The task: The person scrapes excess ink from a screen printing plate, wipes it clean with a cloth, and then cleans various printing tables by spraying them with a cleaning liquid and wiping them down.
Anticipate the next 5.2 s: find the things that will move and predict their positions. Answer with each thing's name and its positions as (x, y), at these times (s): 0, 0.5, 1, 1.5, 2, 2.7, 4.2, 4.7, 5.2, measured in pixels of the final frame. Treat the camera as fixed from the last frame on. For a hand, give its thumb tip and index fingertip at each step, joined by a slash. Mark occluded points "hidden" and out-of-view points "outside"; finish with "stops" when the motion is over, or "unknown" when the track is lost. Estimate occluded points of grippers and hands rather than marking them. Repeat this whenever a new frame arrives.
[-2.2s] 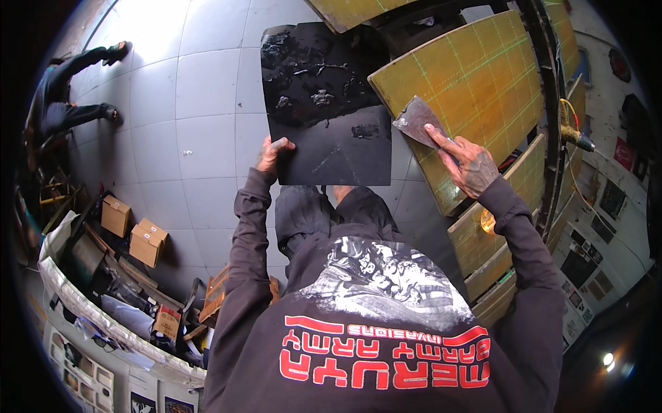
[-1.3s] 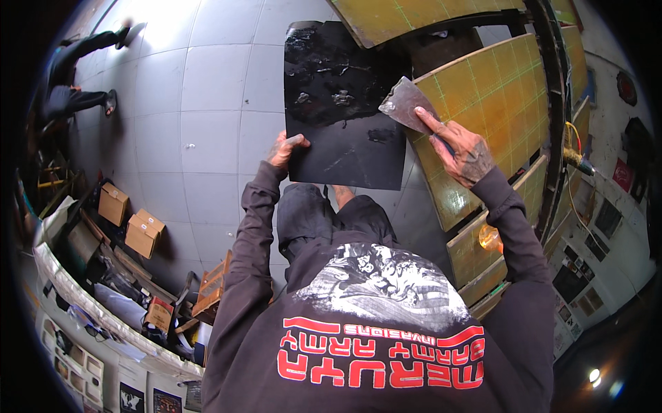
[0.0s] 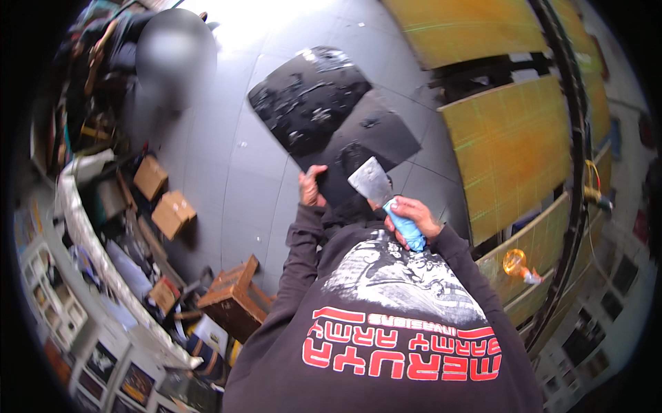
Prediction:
black ink-smeared sheet: (333, 122) (269, 97) (326, 1) outside outside outside outside outside outside
metal scraper with blue handle: (387, 201) (449, 221) (446, 231) (409, 187) (418, 165) (467, 232) (442, 189) (488, 173) (531, 164)
left hand: (317, 167)/(319, 168) (253, 144)/(260, 145) (275, 42)/(284, 44) outside outside outside outside outside/(349, 2) (321, 3)/(327, 12)
right hand: (395, 206)/(383, 207) (444, 234)/(450, 216) (434, 247)/(452, 231) (392, 197)/(417, 188) (401, 168)/(425, 165) (461, 232)/(470, 230) (431, 192)/(446, 184) (488, 170)/(488, 167) (535, 153)/(530, 165)

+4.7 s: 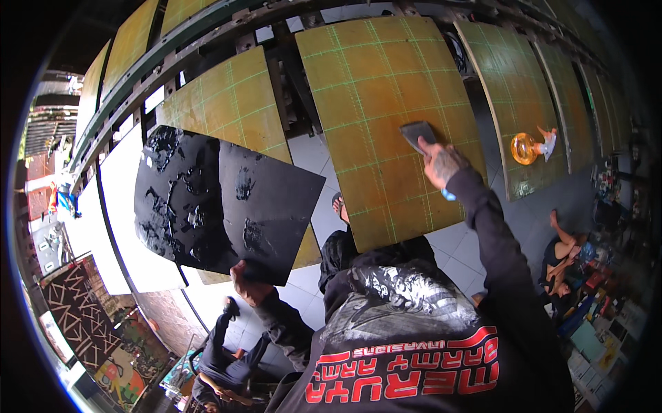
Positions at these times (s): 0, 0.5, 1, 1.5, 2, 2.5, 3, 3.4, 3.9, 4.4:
black ink-smeared sheet: (222, 204) (231, 227) (253, 182) (313, 109) (305, 107) (258, 134) (219, 182) (221, 220) (240, 164) (250, 125)
metal scraper with blue handle: (428, 150) (419, 52) (412, 34) (427, 173) (453, 198) (473, 231) (458, 114) (435, 44) (446, 115) (376, 252)
left hand: (245, 264)/(249, 262) (253, 287)/(260, 280) (274, 245)/(281, 237) (334, 182)/(322, 165) (327, 177)/(314, 161) (296, 200)/(282, 189) (273, 244)/(256, 234) (265, 280)/(263, 265) (274, 224)/(273, 210) (280, 202)/(269, 183)
right hand: (426, 153)/(422, 142) (406, 46)/(420, 51) (414, 50)/(409, 26) (449, 162)/(447, 205) (468, 195)/(470, 226) (472, 242)/(473, 222) (456, 114)/(451, 100) (427, 43)/(427, 43) (465, 120)/(438, 108) (392, 249)/(390, 283)

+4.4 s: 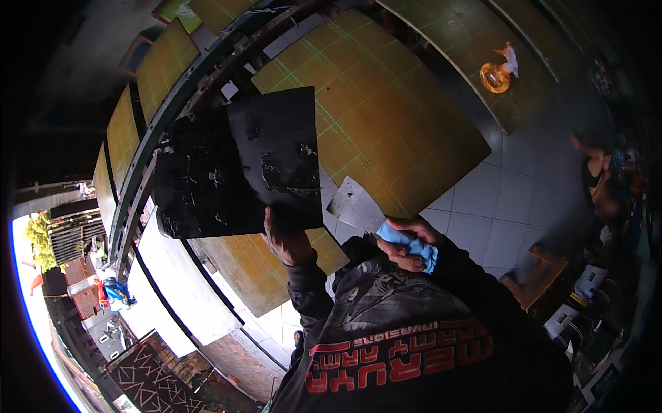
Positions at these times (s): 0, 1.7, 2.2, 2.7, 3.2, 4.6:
black ink-smeared sheet: (240, 165) (214, 241) (212, 213) (224, 195) (218, 194) (224, 197)
metal scraper with blue handle: (381, 226) (304, 42) (293, 216) (330, 241) (362, 238) (401, 230)
left hand: (290, 218)/(274, 206) (254, 278)/(252, 266) (248, 256)/(245, 241) (266, 245)/(253, 233) (260, 240)/(250, 229) (252, 256)/(247, 242)
right hand: (394, 218)/(407, 250) (296, 43)/(289, 34) (307, 199)/(334, 240) (341, 228)/(357, 264) (374, 225)/(380, 260) (407, 248)/(410, 222)

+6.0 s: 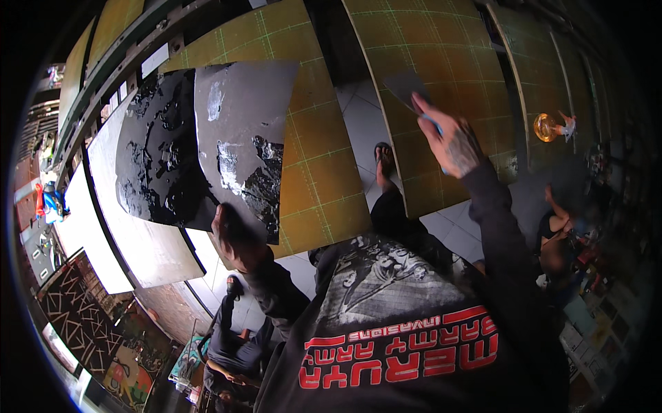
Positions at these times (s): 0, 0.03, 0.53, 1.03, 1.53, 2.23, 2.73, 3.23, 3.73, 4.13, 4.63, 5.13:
black ink-smeared sheet: (202, 147) (202, 148) (173, 132) (163, 203) (147, 198) (144, 207) (141, 174) (147, 178) (144, 158) (149, 159) (192, 111) (361, 32)
metal scraper with blue handle: (422, 107) (425, 125) (428, 199) (389, 13) (374, 198) (337, 3) (316, 276) (237, 300) (342, 234) (347, 241) (248, 266) (362, 282)
left hand: (233, 219)/(223, 205) (232, 216)/(224, 201) (211, 202)/(197, 191) (204, 263)/(199, 250) (181, 257)/(179, 242) (170, 262)/(173, 247) (165, 238)/(170, 223) (163, 253)/(165, 233) (180, 226)/(166, 216) (177, 229)/(168, 214) (186, 192)/(183, 173) (271, 130)/(291, 97)
right hand: (424, 121)/(418, 99) (431, 142)/(426, 119) (429, 211)/(425, 188) (382, 18)/(376, 9) (380, 210)/(373, 186) (328, 3)/outside (339, 290)/(315, 280) (258, 300)/(255, 326) (341, 254)/(339, 236) (342, 259)/(347, 236) (261, 282)/(248, 263) (359, 300)/(369, 282)

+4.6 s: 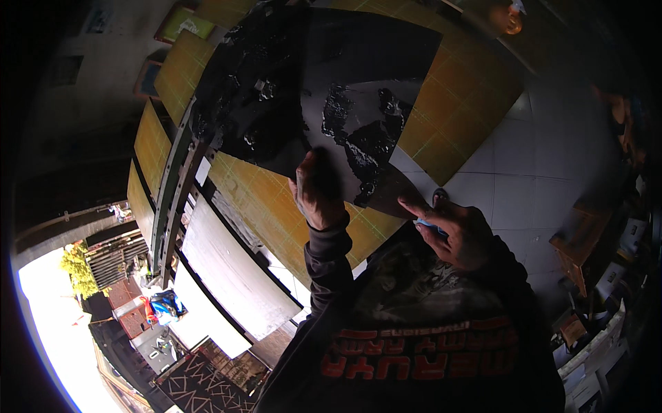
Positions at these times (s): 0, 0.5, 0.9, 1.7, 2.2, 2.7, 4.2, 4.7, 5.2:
black ink-smeared sheet: (308, 95) outside (396, 20) (420, 35) (391, 41) (379, 61) (424, 43) (389, 55) (269, 150)
metal scraper with blue handle: (412, 210) (511, 134) (578, 140) (539, 130) (533, 150) (561, 93) (567, 111) (552, 119) (480, 130)
left hand: (323, 172)/(316, 154) (380, 67)/(377, 55) (372, 81)/(389, 72) (373, 91)/(393, 92) (365, 96)/(372, 93) (335, 119)/(351, 118) (358, 107)/(386, 107) (342, 127)/(357, 122) (271, 216)/(273, 207)
right hand: (430, 227)/(411, 200) (521, 163)/(514, 124) (591, 161)/(564, 136) (552, 129)/(545, 168) (548, 152)/(531, 173) (568, 111)/(554, 77) (583, 112)/(564, 125) (563, 118)/(548, 126) (489, 144)/(479, 124)

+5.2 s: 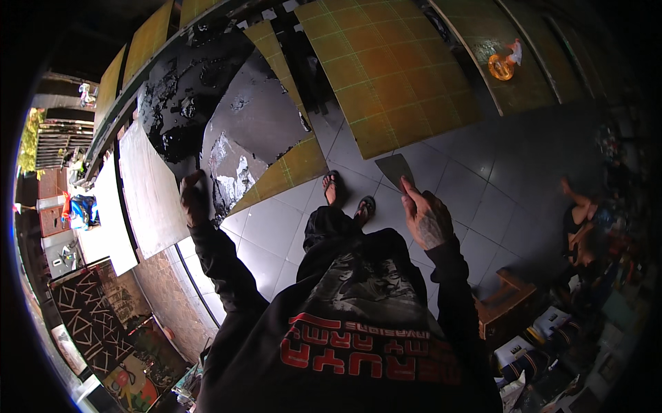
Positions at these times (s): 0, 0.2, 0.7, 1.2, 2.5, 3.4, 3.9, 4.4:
black ink-smeared sheet: (215, 119) (201, 129) (183, 137) (188, 144) (175, 161) (179, 170) (175, 180) (164, 158)
metal scraper with blue handle: (405, 186) (400, 182) (388, 157) (377, 53) (428, 187) (362, 17) (383, 3) (356, 143)
left hand: (190, 179)/(198, 170) (182, 193)/(189, 181) (167, 195)/(176, 190) (169, 200)/(177, 197) (165, 223)/(166, 218) (177, 233)/(177, 227) (174, 244)/(177, 235) (163, 223)/(169, 215)
right hand: (408, 201)/(408, 180) (402, 193)/(401, 173) (391, 169)/(387, 150) (368, 55)/(368, 53) (433, 203)/(427, 182) (359, 21)/(353, 14) (378, 1)/outside (364, 154)/(359, 136)

